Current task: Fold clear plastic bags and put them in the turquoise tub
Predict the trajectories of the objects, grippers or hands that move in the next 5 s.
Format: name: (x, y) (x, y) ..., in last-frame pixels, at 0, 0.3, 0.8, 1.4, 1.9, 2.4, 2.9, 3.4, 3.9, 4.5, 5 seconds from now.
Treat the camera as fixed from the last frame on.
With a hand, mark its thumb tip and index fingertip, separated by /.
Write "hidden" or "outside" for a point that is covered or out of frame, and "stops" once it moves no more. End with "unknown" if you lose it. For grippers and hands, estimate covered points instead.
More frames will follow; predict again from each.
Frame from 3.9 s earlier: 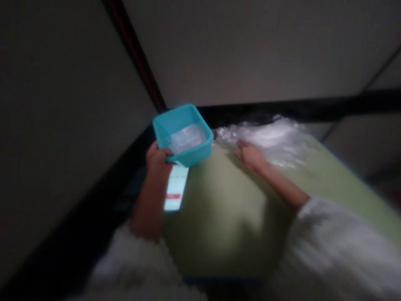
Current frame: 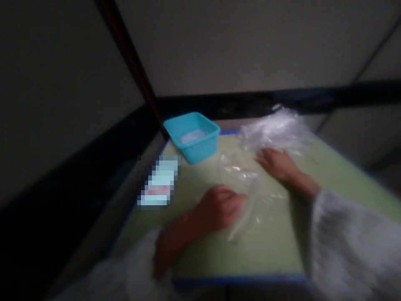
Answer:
clear plastic bag: (249, 197) (247, 197) (251, 198) (250, 203) (250, 205) (252, 206) (251, 206) (251, 208) (252, 207) (253, 207) (256, 222)
left hand: (240, 204)/(245, 203) (240, 204)/(246, 190) (246, 221)/(250, 197) (247, 215)/(245, 189) (247, 220)/(245, 191) (247, 220)/(246, 192) (248, 224)/(247, 192) (249, 223)/(248, 193) (249, 223)/(247, 192) (247, 223)/(246, 190) (251, 232)/(252, 206)
right hand: (259, 159)/(258, 155) (263, 165)/(253, 161) (255, 160)/(253, 154) (253, 172)/(253, 169) (264, 163)/(262, 160) (260, 161)/(253, 150) (248, 181)/(245, 168) (259, 173)/(256, 160) (260, 187)/(250, 167) (284, 178)/(272, 166) (276, 162)/(269, 158)

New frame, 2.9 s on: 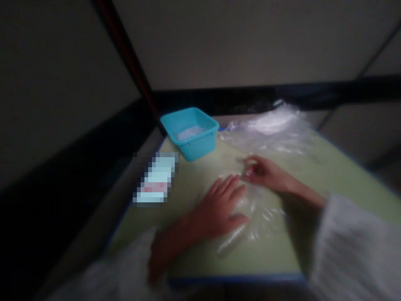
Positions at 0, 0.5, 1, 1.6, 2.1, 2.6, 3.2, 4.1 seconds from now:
clear plastic bag: (249, 204) (250, 205) (250, 205) (251, 205) (253, 220) (250, 226) (249, 226) (246, 211)
left hand: (246, 221)/(245, 189) (247, 221)/(246, 190) (247, 221)/(246, 190) (245, 221)/(244, 188) (248, 230)/(250, 204) (245, 219)/(246, 190) (244, 209)/(245, 184) (239, 197)/(234, 174)
right hand: (246, 179)/(244, 165) (258, 170)/(255, 157) (258, 185)/(249, 164) (284, 176)/(272, 164) (275, 159)/(269, 156) (252, 181)/(242, 166) (267, 165)/(256, 154) (249, 175)/(246, 159)

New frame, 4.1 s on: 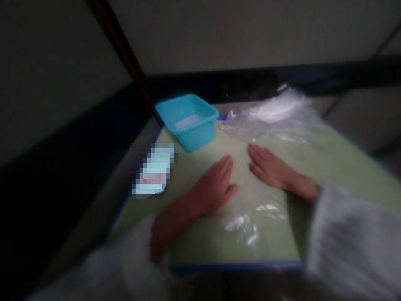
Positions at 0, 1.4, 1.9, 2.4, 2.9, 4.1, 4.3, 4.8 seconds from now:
clear plastic bag: (247, 201) (243, 193) (235, 190) stops
left hand: (240, 188)/(235, 164) (226, 183)/(222, 163) (217, 180)/(215, 159) (250, 188)/(244, 163) (264, 193)/(255, 168) (214, 176)/(212, 160) stops
right hand: (250, 165)/(248, 149) (256, 163)/(255, 148) (259, 191)/(253, 160) (261, 208)/(256, 162) (268, 212)/(259, 165) (272, 210)/(260, 166) (270, 214)/(257, 166) (268, 267)/(240, 250)

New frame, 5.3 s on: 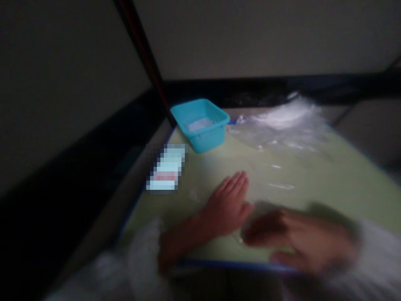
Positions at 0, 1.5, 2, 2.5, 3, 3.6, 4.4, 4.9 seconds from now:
clear plastic bag: (243, 194) (242, 193) (242, 184) (244, 183) (244, 182) (245, 182) (240, 184) (250, 208)
left hand: (249, 205)/(249, 181) (223, 174)/(231, 167) (224, 172)/(230, 174) (227, 178)/(230, 185) (222, 181)/(220, 186) (220, 180)/(223, 175) (211, 202)/(210, 203) (226, 197)/(239, 197)
right hand: (271, 267)/(246, 248) (259, 247)/(252, 249) (260, 209)/(257, 214) (260, 187)/(265, 195) (264, 174)/(268, 181) (260, 175)/(265, 177) (263, 206)/(268, 210) (283, 250)/(293, 253)

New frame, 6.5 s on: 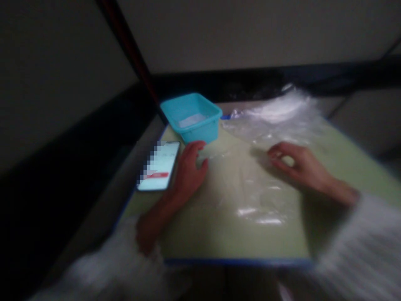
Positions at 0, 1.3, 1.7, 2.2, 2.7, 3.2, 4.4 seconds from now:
left hand: (205, 160)/(207, 146) (227, 185)/(234, 181) (234, 195)/(240, 175) (235, 200)/(239, 174) (232, 198)/(236, 172) (255, 216)/(264, 194) (283, 233)/(276, 196)
right hand: (272, 162)/(268, 160) (283, 206)/(279, 200) (286, 215)/(291, 216) (295, 244)/(295, 245) (291, 250)/(296, 253) (297, 248)/(277, 248) (297, 268)/(276, 234)

